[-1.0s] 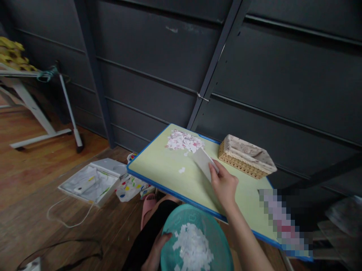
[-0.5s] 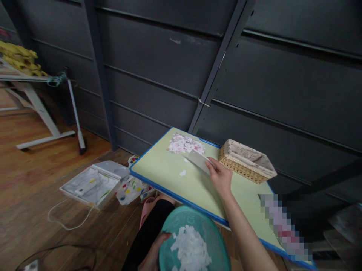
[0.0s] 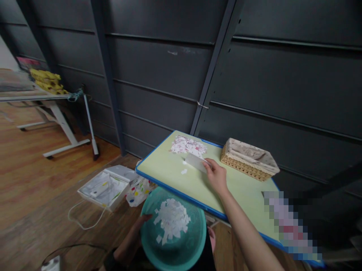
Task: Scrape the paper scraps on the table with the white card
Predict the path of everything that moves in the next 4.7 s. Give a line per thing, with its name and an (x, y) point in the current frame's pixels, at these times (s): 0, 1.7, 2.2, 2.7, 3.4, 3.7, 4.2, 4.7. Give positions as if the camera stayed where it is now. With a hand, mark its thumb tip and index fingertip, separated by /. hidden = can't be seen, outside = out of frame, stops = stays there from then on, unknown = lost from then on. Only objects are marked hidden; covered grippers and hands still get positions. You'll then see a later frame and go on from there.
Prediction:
white card: (195, 162) (197, 162) (200, 159) (197, 160) (193, 160) (190, 161) (207, 159) (206, 158)
teal plastic basin: (173, 228) hidden (181, 227) (179, 226) (178, 223) (176, 225) (175, 225) (174, 227)
right hand: (205, 163)/(203, 161) (206, 164)/(204, 162) (211, 160)/(210, 160) (156, 261)/(146, 250) (160, 248)/(151, 246) (202, 168)/(198, 165) (214, 163)/(212, 161) (213, 160)/(211, 159)

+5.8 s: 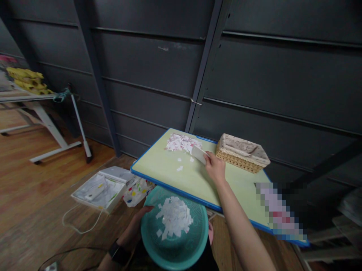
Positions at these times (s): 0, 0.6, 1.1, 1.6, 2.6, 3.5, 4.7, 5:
white card: (199, 155) (198, 156) (196, 156) (195, 157) (186, 163) (186, 168) (180, 182) (198, 159)
teal plastic basin: (175, 227) (175, 228) (175, 227) (174, 226) (171, 221) (171, 221) (169, 223) (169, 224)
small bunch of white paper scraps: (180, 168) (180, 168) (180, 168) (180, 168) (178, 173) (177, 176) (170, 197) hidden
left hand: (155, 207)/(159, 205) (155, 208)/(159, 204) (155, 206)/(159, 203) (152, 205)/(158, 203) (149, 204)/(151, 196) (148, 204)/(151, 197) (145, 203)/(148, 199) (145, 202)/(147, 200)
right hand: (206, 156)/(204, 154) (205, 156)/(203, 154) (204, 157)/(202, 156) (203, 158)/(200, 157) (196, 163)/(193, 163) (195, 165)/(193, 165) (187, 176)/(185, 171) (206, 156)/(206, 154)

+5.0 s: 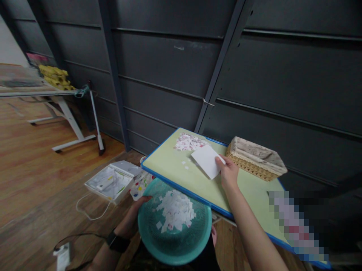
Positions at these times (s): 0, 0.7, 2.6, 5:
white card: (207, 160) hidden (205, 151) (212, 156)
teal plastic basin: (175, 222) (172, 221) (178, 229) (178, 229)
left hand: (153, 198)/(155, 196) (150, 197)/(153, 195) (159, 202)/(163, 201) (159, 201)/(162, 197)

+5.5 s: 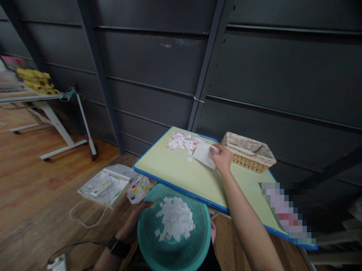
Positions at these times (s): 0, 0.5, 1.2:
white card: (205, 154) (203, 156) (196, 154)
right hand: (213, 148)/(211, 146) (211, 148)/(209, 148) (203, 149)/(203, 147)

